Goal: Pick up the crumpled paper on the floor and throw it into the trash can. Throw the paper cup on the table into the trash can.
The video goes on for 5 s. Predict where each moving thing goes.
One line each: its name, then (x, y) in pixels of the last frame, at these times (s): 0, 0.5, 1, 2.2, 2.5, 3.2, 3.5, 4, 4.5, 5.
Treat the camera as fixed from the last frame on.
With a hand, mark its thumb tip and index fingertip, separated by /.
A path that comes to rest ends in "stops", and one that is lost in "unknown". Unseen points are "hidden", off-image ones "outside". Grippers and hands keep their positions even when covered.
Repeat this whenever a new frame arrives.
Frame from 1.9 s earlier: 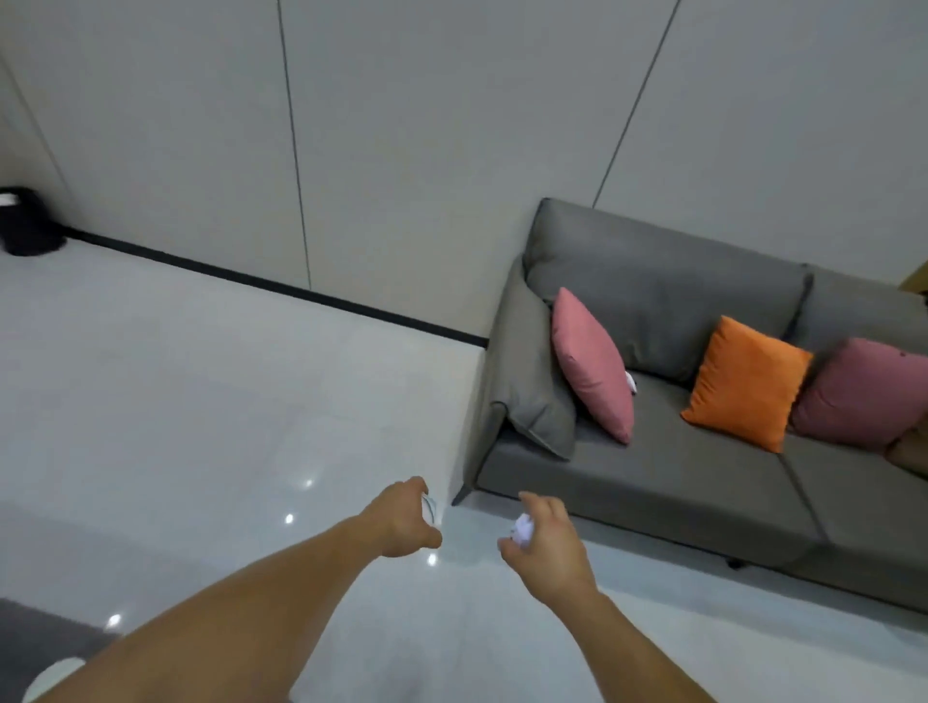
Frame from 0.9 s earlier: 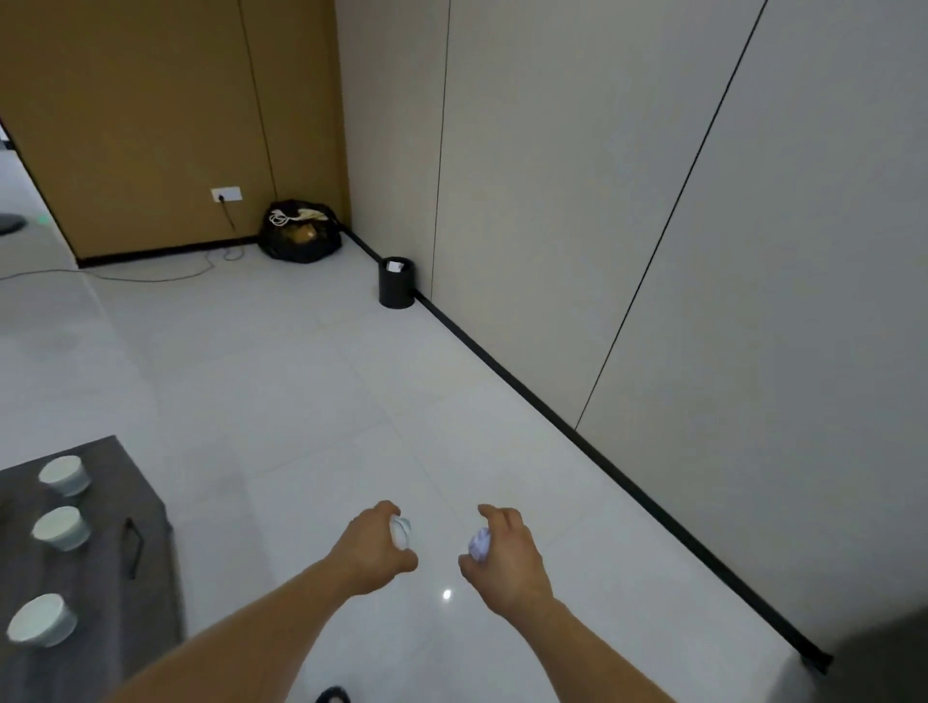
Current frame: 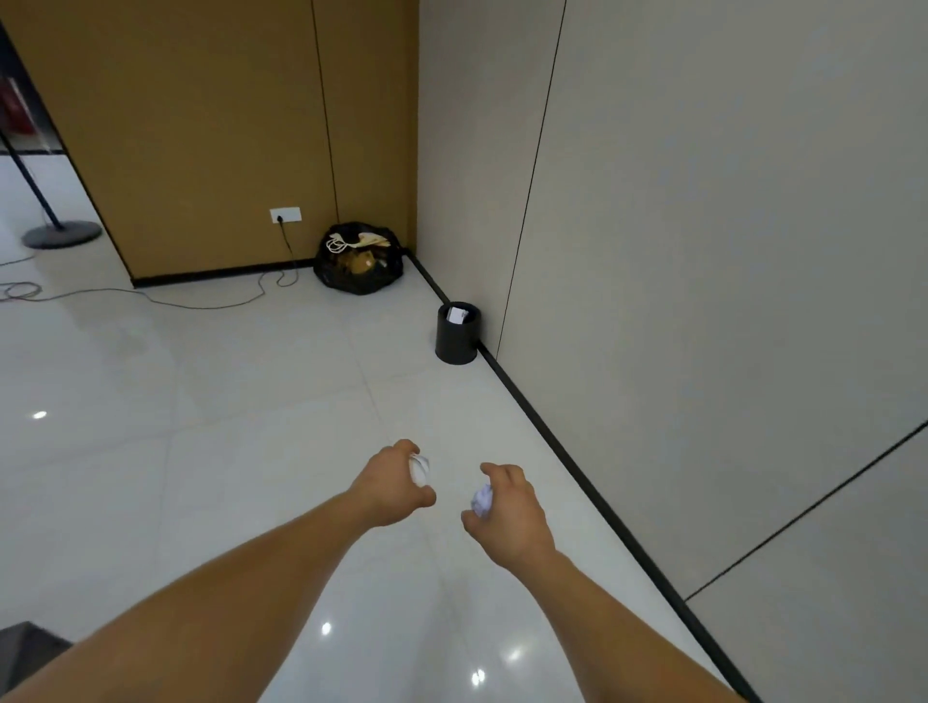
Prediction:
crumpled white paper: (419, 470) (408, 332) (435, 256) (451, 275) (451, 299) (451, 299) hidden hidden hidden hidden
crumpled bluish-white paper: (483, 500) (458, 349) (461, 273) (463, 283) (459, 292) (459, 292) hidden hidden hidden hidden
left hand: (432, 492)/(418, 450) (417, 344)/(406, 325) (442, 265)/(434, 252) (454, 274)/(451, 270) (455, 314)/(453, 306) (443, 273)/(435, 263) (415, 229)/(400, 218) (379, 223)/(353, 216) (328, 270)/(294, 271) (257, 343)/(212, 357)
right hand: (467, 509)/(482, 464) (448, 351)/(457, 328) (453, 274)/(460, 259) (457, 282)/(465, 278) (458, 317)/(463, 309) (449, 273)/(457, 266) (424, 229)/(427, 217) (392, 226)/(378, 212) (341, 261)/(312, 245) (271, 326)/(222, 314)

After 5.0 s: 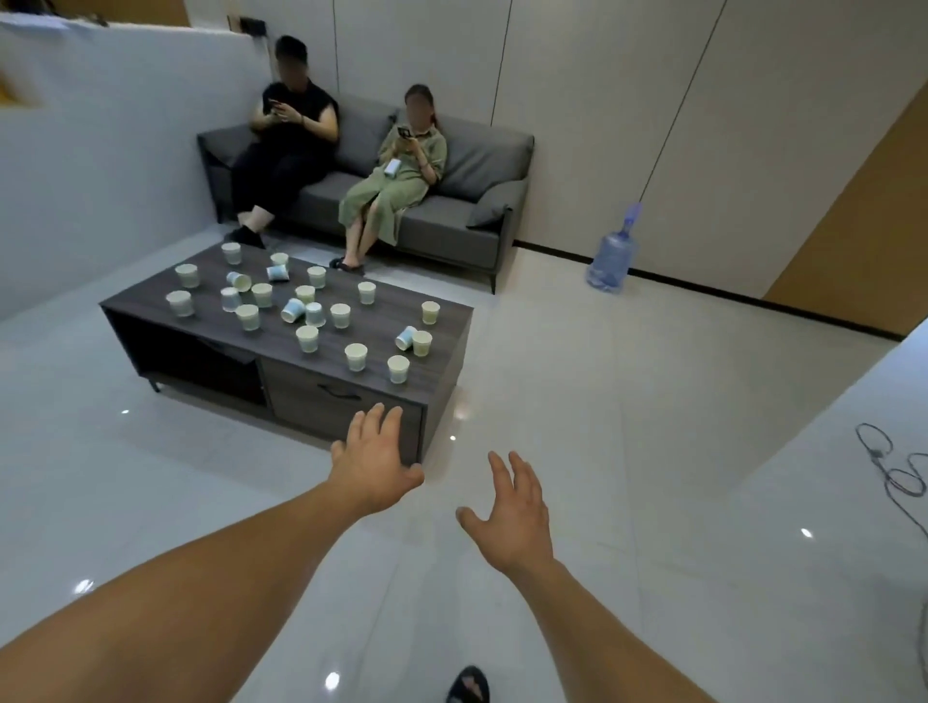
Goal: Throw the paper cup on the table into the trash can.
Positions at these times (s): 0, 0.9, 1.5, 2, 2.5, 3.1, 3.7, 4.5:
white and blue paper cup: (397, 368) (397, 368) (397, 368) (391, 363) (395, 362) (400, 311) (521, 315) outside
white and green paper cup: (420, 342) (420, 342) (420, 342) (420, 342) (421, 341) (432, 322) (532, 363) outside
left hand: (418, 464)/(393, 403) (376, 333)/(355, 306) (387, 352)/(369, 339) (399, 370)/(382, 363) (405, 361)/(388, 353) (406, 314)/(399, 302) (514, 321)/(531, 294) outside
right hand: (461, 502)/(497, 450) (405, 344)/(420, 317) (401, 355)/(398, 336) (385, 361)/(386, 349) (415, 347)/(426, 328) (428, 327)/(439, 312) (520, 367)/(556, 356) outside

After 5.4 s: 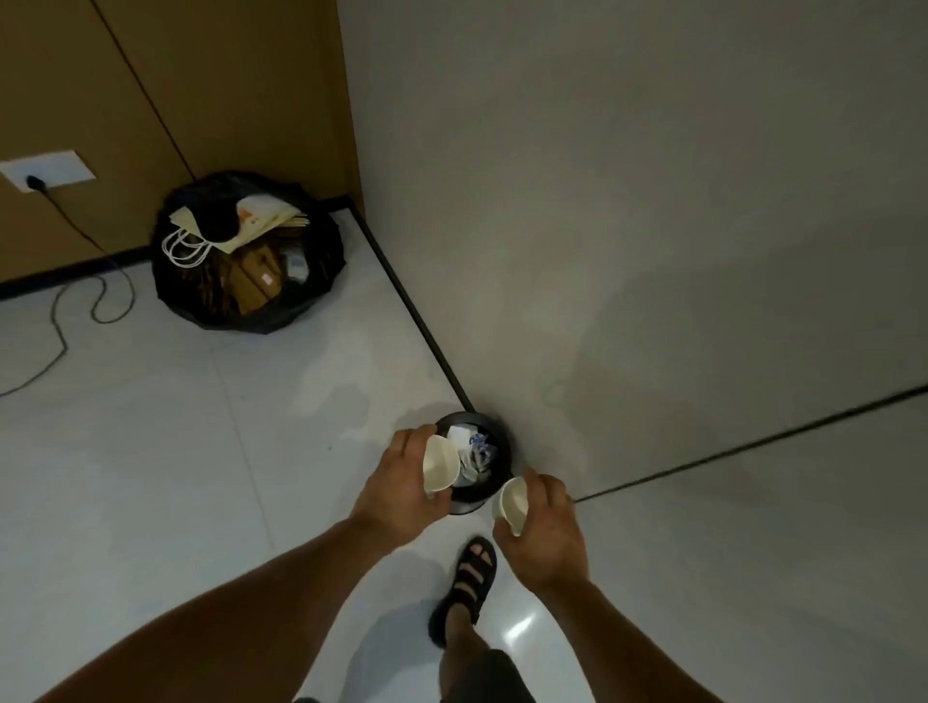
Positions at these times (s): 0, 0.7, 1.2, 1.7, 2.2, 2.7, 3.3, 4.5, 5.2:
white and blue paper cup: (438, 464) (459, 454) (450, 459) (450, 459) (450, 459) (450, 459) hidden hidden hidden
white and green paper cup: (512, 504) (482, 440) (474, 446) (474, 446) (474, 446) hidden hidden hidden hidden
left hand: (453, 489)/(434, 422) (463, 467)/(453, 434) (462, 471)/(450, 437) (459, 470)/(445, 436) (451, 466)/(431, 425) (364, 438)/(317, 396) outside unknown
right hand: (494, 519)/(524, 466) (479, 461)/(488, 430) (470, 462)/(482, 430) (477, 471)/(492, 438) (473, 473)/(494, 438) (400, 442)/(423, 390) (252, 617)/(203, 524) unknown

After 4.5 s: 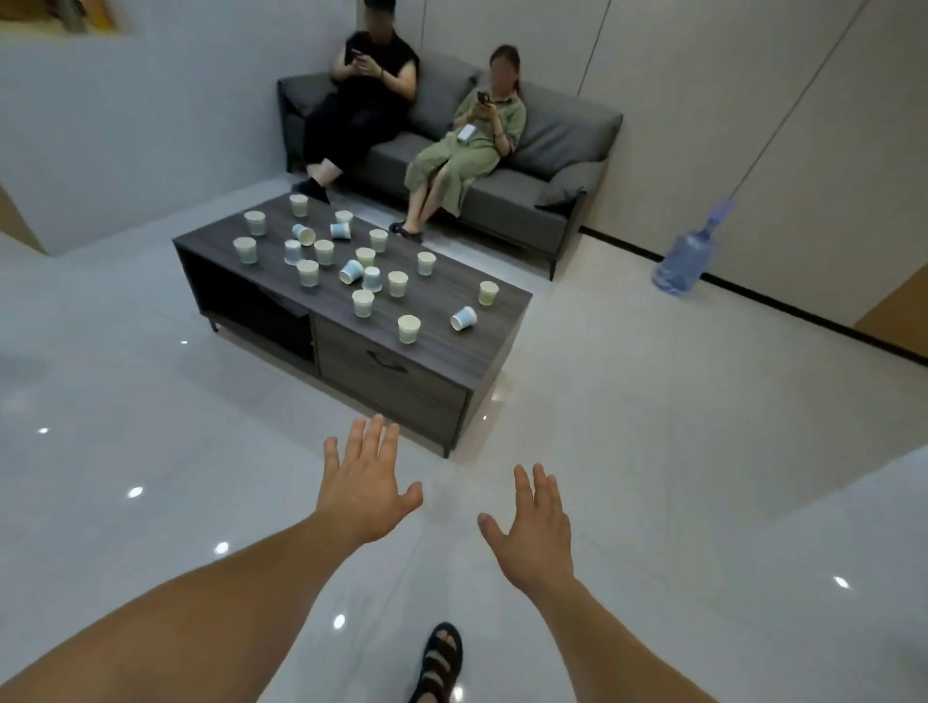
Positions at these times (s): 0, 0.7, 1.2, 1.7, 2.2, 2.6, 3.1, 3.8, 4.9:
white and blue paper cup: (409, 329) (409, 329) (409, 329) (409, 329) (416, 314) (425, 321) (430, 303) (488, 288) outside
white and blue paper cup: (463, 319) (463, 319) (463, 319) (463, 319) (463, 319) (471, 328) (469, 313) (498, 315) outside
left hand: (420, 476)/(391, 418) (383, 314)/(357, 285) (383, 281)/(369, 256) (390, 313)/(380, 298) (416, 316)/(416, 306) (428, 321)/(425, 305) (430, 303)/(432, 287) (472, 286)/(498, 268) outside
right hand: (484, 508)/(525, 464) (430, 322)/(452, 296) (413, 297)/(430, 276) (403, 324)/(409, 308) (412, 295)/(418, 300) (474, 314)/(496, 324) (461, 312)/(484, 312) (489, 322)/(521, 323) outside

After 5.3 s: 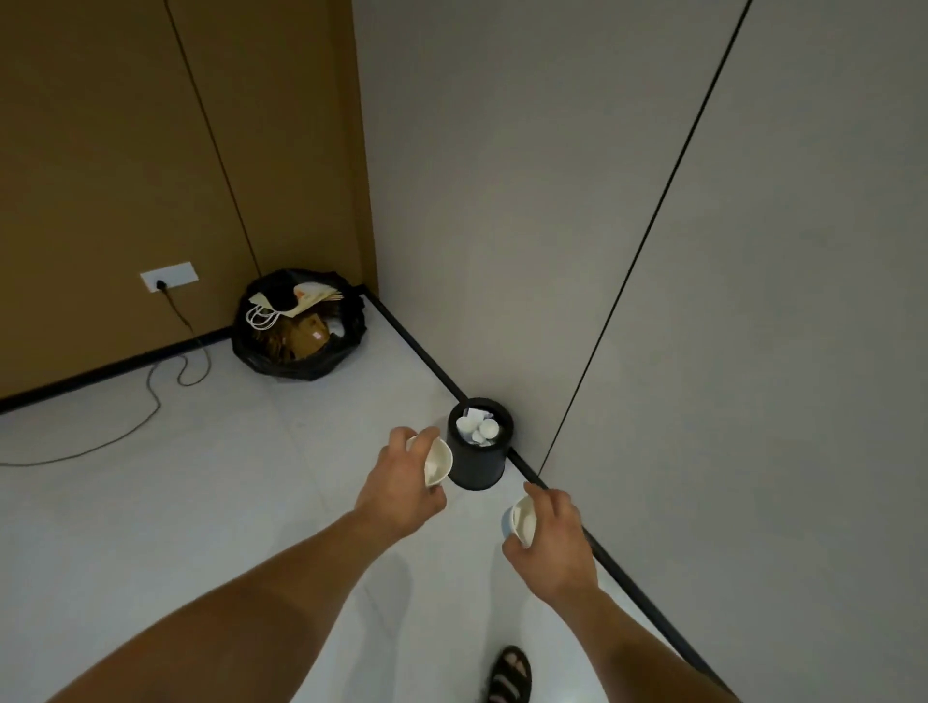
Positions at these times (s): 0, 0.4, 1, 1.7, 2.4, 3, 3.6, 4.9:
white and blue paper cup: (435, 459) (467, 380) (461, 366) (470, 428) (469, 436) (469, 436) hidden hidden
white and blue paper cup: (519, 522) (549, 381) (495, 338) (486, 395) (480, 395) (480, 395) hidden hidden
left hand: (444, 490)/(435, 429) (476, 396)/(466, 355) (466, 370)/(462, 347) (473, 435)/(472, 413) (478, 437)/(469, 414) (455, 392)/(436, 375) (414, 346)/(377, 333) outside
right hand: (508, 533)/(529, 481) (539, 410)/(547, 378) (493, 380)/(503, 361) (490, 432)/(491, 414) (483, 437)/(491, 412) (476, 405)/(487, 379) (440, 346)/(432, 318) outside

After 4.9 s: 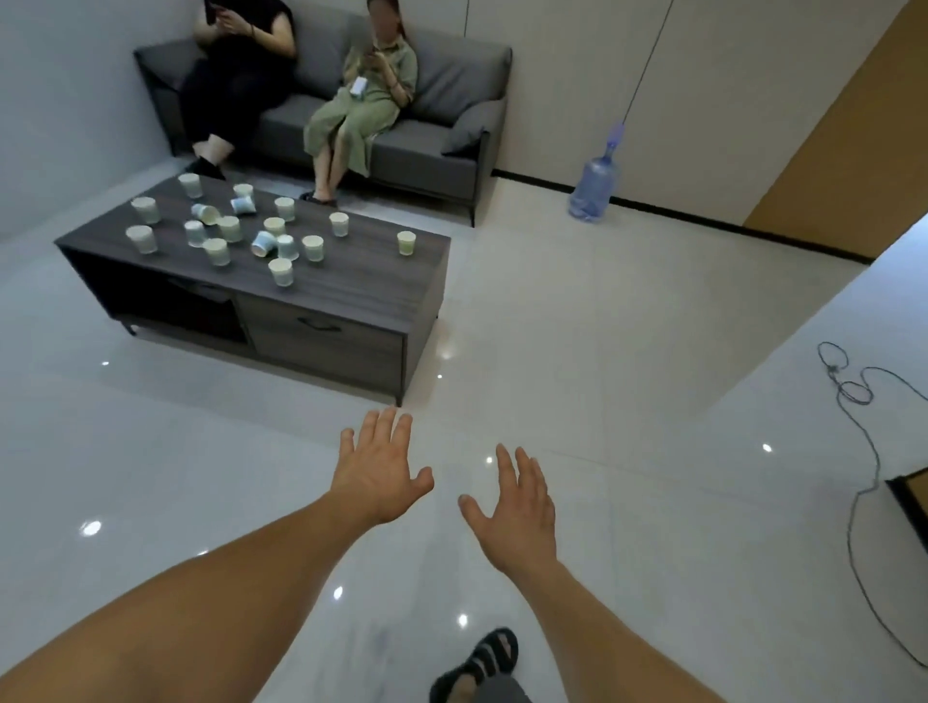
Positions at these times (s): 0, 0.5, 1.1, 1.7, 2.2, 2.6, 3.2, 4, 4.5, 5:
white and green paper cup: (406, 242) (406, 242) (406, 242) (406, 242) (405, 240) (359, 220) (299, 214) (316, 148) (389, 165) (457, 307)
white and blue paper cup: (339, 223) (339, 223) (339, 223) (339, 223) (339, 223) (339, 223) (338, 232) (350, 172) (394, 223) (417, 390)
left hand: (432, 464)/(406, 409) (360, 314)/(331, 280) (314, 219)/(295, 193) (332, 191)/(319, 176) (370, 232)/(364, 222) (358, 222)/(351, 211) (305, 217)/(292, 203) (315, 155)/(315, 136) (378, 172)/(399, 146) (429, 304)/(478, 283)
right hand: (465, 492)/(507, 444) (401, 324)/(422, 294) (350, 224)/(371, 202) (372, 205)/(389, 194) (398, 240)/(408, 230) (354, 211)/(362, 212) (334, 232)/(335, 224) (341, 168)/(355, 160) (383, 212)/(410, 210) (405, 373)/(446, 385)

